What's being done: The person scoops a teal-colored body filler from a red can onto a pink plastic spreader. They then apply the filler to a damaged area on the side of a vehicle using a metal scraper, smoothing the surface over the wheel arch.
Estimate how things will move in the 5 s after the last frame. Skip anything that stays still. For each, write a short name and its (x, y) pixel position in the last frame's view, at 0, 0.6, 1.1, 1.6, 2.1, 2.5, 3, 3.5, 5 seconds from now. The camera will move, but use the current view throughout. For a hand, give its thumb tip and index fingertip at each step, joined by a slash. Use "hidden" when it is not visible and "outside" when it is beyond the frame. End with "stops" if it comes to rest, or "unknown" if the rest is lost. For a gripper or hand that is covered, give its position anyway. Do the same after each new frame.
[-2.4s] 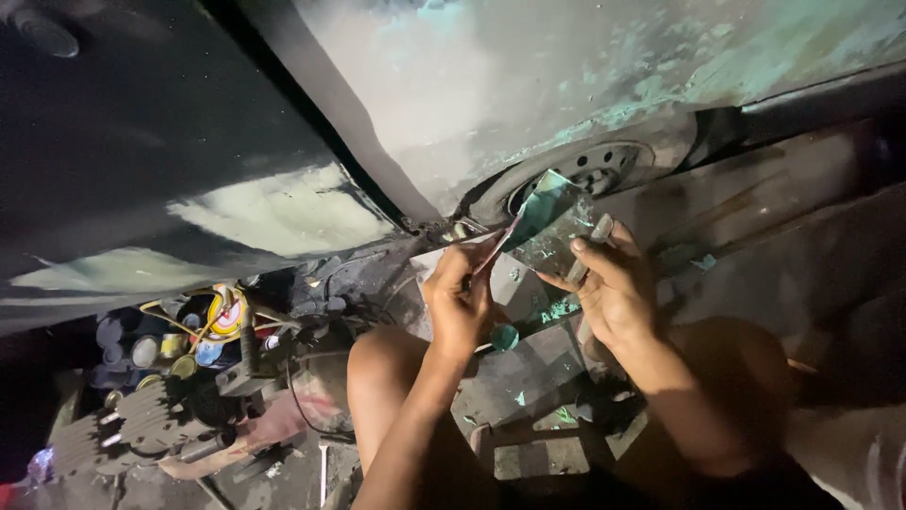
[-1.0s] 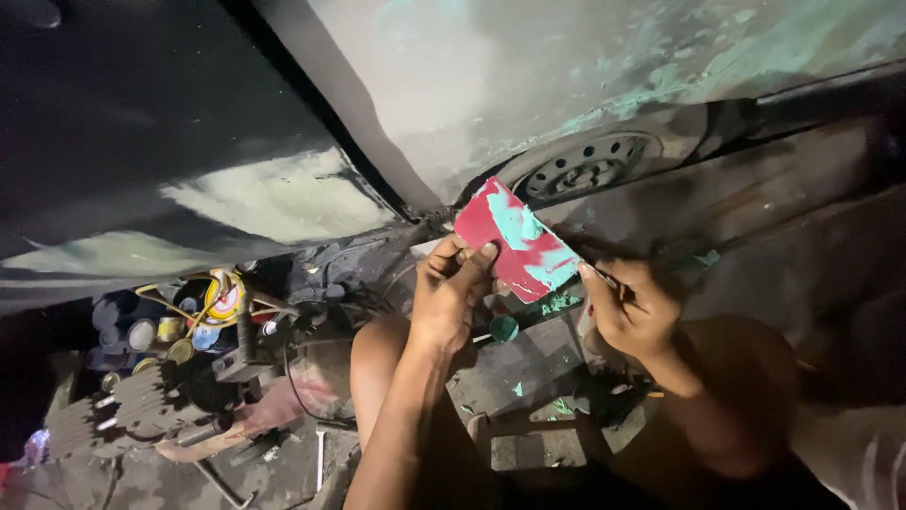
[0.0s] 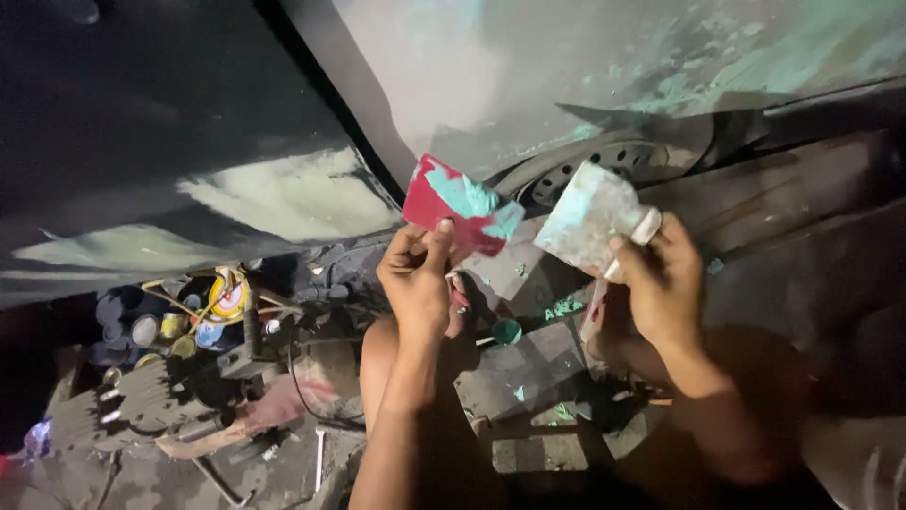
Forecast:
pink plastic spreader: (459, 207) (480, 206) (475, 213) (484, 217) (511, 220) (513, 223) (525, 239) (533, 264) (519, 234)
metal scraper: (595, 220) (576, 221) (567, 233) (572, 223) (577, 227) (573, 230) (581, 224) (598, 207) (577, 248)
left hand: (446, 225)/(443, 238) (467, 226)/(463, 239) (472, 237)/(467, 246) (476, 240)/(468, 250) (507, 251)/(502, 261) (507, 250)/(503, 264) (526, 254)/(520, 269) (516, 275)/(521, 274) (498, 236)/(496, 250)
right hand: (612, 239)/(627, 231) (594, 238)/(611, 235) (583, 251)/(593, 246) (593, 238)/(608, 249) (592, 244)/(613, 247) (589, 252)/(607, 255) (598, 240)/(610, 242) (619, 227)/(630, 226) (591, 263)/(600, 269)

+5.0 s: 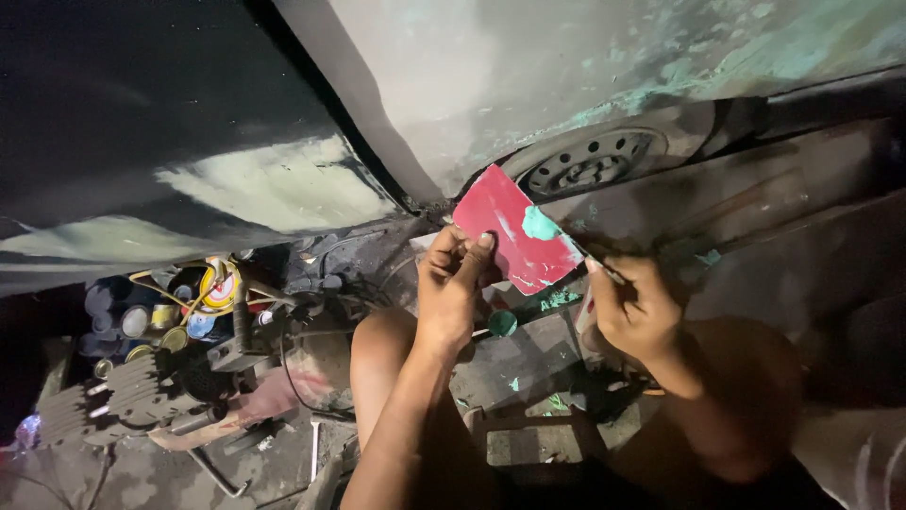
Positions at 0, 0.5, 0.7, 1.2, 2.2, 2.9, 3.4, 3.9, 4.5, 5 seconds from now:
pink plastic spreader: (515, 231) (499, 232) (498, 229) (460, 209) (531, 236) (480, 221) (495, 213) (513, 230) (536, 272) (518, 227)
metal scraper: (575, 245) (564, 254) (566, 255) (583, 226) (576, 240) (622, 211) (573, 225) (566, 233) (598, 200) (611, 208)
left hand: (493, 234)/(491, 248) (474, 232)/(471, 252) (472, 231)/(468, 251) (446, 225)/(444, 241) (510, 277)/(519, 249) (460, 240)/(461, 249) (481, 234)/(486, 242) (503, 251)/(512, 242) (515, 282)/(530, 264) (490, 235)/(491, 257)
right hand: (589, 261)/(598, 267) (583, 277)/(582, 275) (583, 275)/(578, 272) (594, 231)/(620, 231) (584, 257)/(593, 248) (639, 228)/(626, 221) (592, 247)/(598, 247) (586, 252)/(593, 255) (618, 223)/(629, 225) (626, 236)/(655, 235)

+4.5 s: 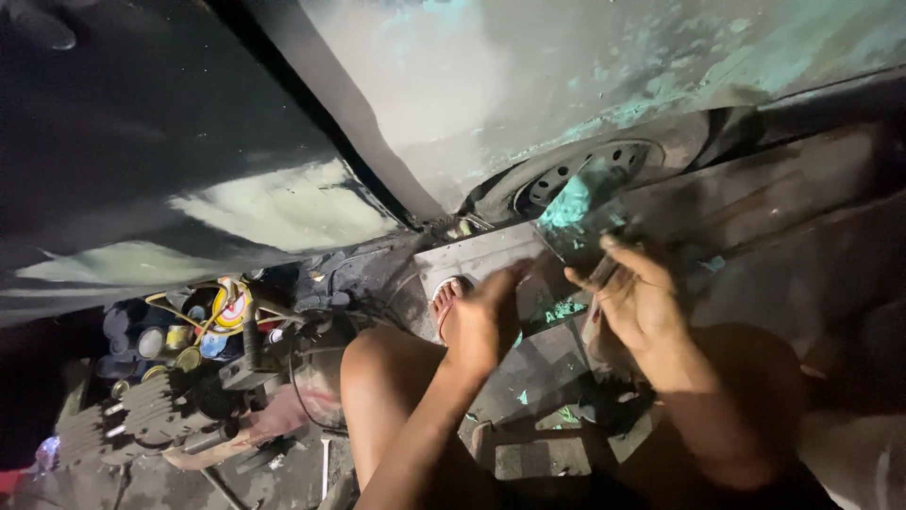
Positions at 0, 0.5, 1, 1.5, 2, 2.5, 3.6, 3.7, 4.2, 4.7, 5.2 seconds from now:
pink plastic spreader: (529, 288) (508, 245) (503, 247) (501, 250) (493, 245) (479, 242) (463, 224) (460, 220) (482, 240) (459, 284) (481, 272)
metal scraper: (583, 217) (596, 224) (587, 232) (563, 263) (555, 270) (543, 264) (580, 233) (570, 238) (606, 218) (570, 231) (563, 238)
left hand: (510, 298)/(524, 280) (481, 253)/(483, 275) (483, 250)/(487, 272) (473, 256)/(477, 272) (465, 255)/(470, 259) (455, 249)/(458, 256) (437, 244)/(443, 242) (439, 245)/(443, 243) (455, 251)/(458, 245) (461, 292)/(482, 268) (471, 276)/(483, 269)
right hand: (604, 238)/(614, 239) (612, 250)/(639, 248) (600, 255)/(626, 259) (565, 282)/(575, 292) (570, 289)/(570, 292) (569, 288)/(566, 289) (596, 239)/(600, 236) (578, 248)/(594, 243) (621, 240)/(637, 226) (572, 259)/(590, 231) (572, 267)/(586, 237)

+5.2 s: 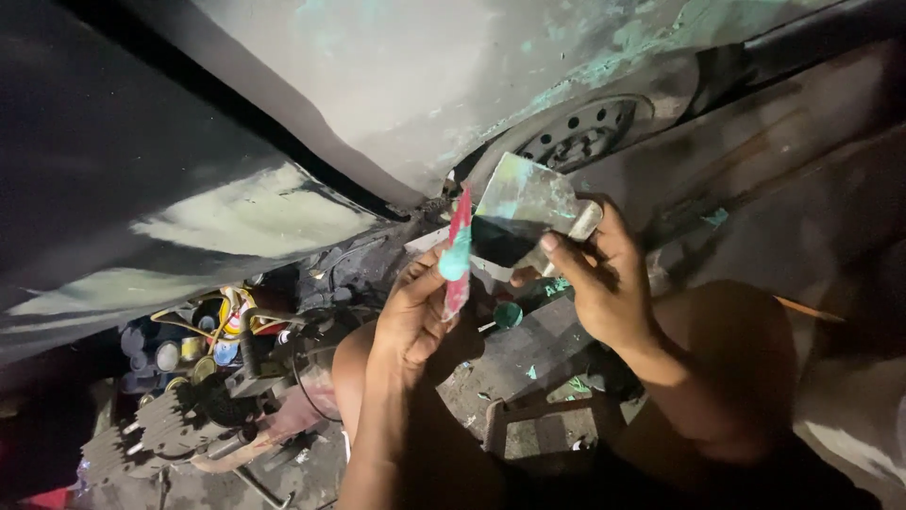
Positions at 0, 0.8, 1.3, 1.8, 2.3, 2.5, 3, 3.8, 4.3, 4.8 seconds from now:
pink plastic spreader: (457, 255) (434, 231) (428, 223) (436, 236) (454, 247) (469, 237) (478, 239) (477, 243) (485, 246) (481, 239)
metal scraper: (532, 213) (528, 251) (525, 226) (525, 217) (531, 220) (539, 213) (549, 206) (576, 182) (556, 222) (526, 238)
left hand: (447, 261)/(459, 252) (408, 244)/(406, 249) (411, 247)/(398, 253) (431, 257)/(417, 268) (438, 260)/(443, 254) (442, 267)/(449, 258) (465, 272)/(462, 259) (452, 246)/(453, 246) (454, 246)/(460, 239) (451, 247)/(451, 243)
right hand: (544, 242)/(557, 208) (525, 249)/(536, 232) (540, 236)/(556, 230) (543, 244)/(558, 231) (552, 239)/(564, 228) (561, 232)/(566, 229) (567, 235)/(568, 234) (592, 210)/(611, 183) (560, 240)/(579, 234) (538, 252)/(545, 248)

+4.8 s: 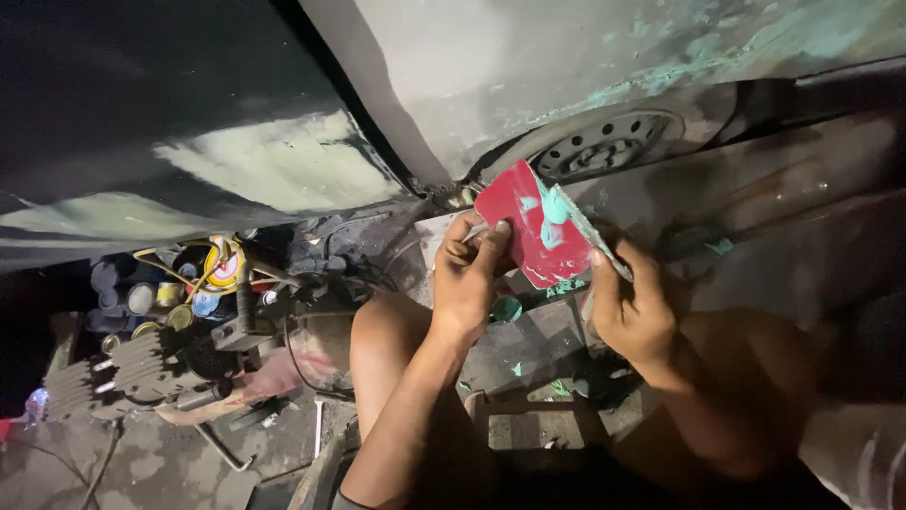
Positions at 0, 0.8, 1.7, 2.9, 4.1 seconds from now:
pink plastic spreader: (534, 225) (500, 215) (481, 219) (483, 209) (480, 210)
metal scraper: (586, 231) (552, 230) (551, 229) (587, 262) outside
left hand: (502, 228)/(501, 224) (476, 216)/(480, 215) (460, 212)/(463, 207) (462, 205)/(464, 196) (449, 205)/(457, 207)
right hand: (595, 247)/(604, 243) (585, 267)/(569, 251) (603, 240)/(571, 242) (608, 261)/(599, 245) outside

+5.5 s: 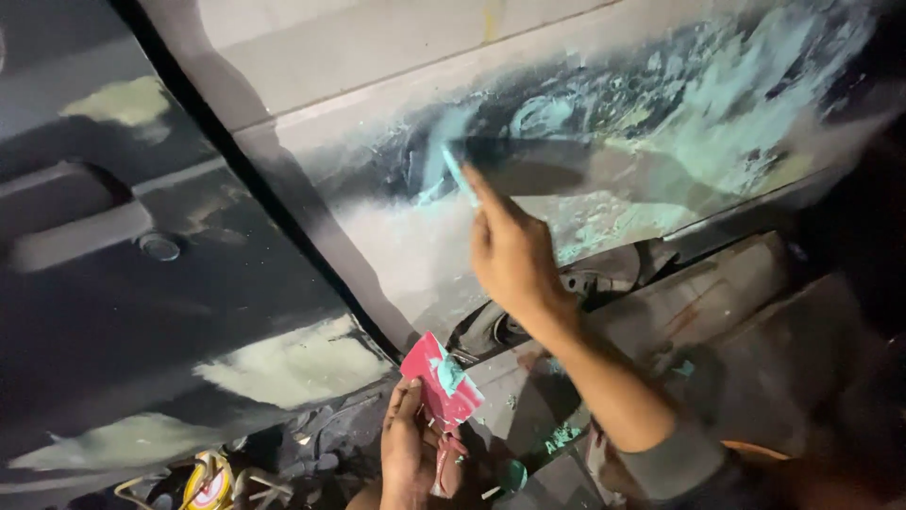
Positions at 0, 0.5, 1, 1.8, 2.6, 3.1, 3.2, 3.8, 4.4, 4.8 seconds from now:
metal scraper: (459, 173) (543, 169) (617, 49) (555, 120) (570, 111) (496, 203) (572, 157) (665, 151) (574, 92) (613, 89)
right hand: (487, 210)/(477, 157) (549, 213)/(521, 190) (618, 106)/(617, 54) (568, 172)/(535, 143) (573, 146)/(574, 98) (523, 227)/(504, 191) (584, 189)/(576, 154) (666, 185)/(660, 149) (576, 154)/(580, 101) (615, 139)/(605, 98)

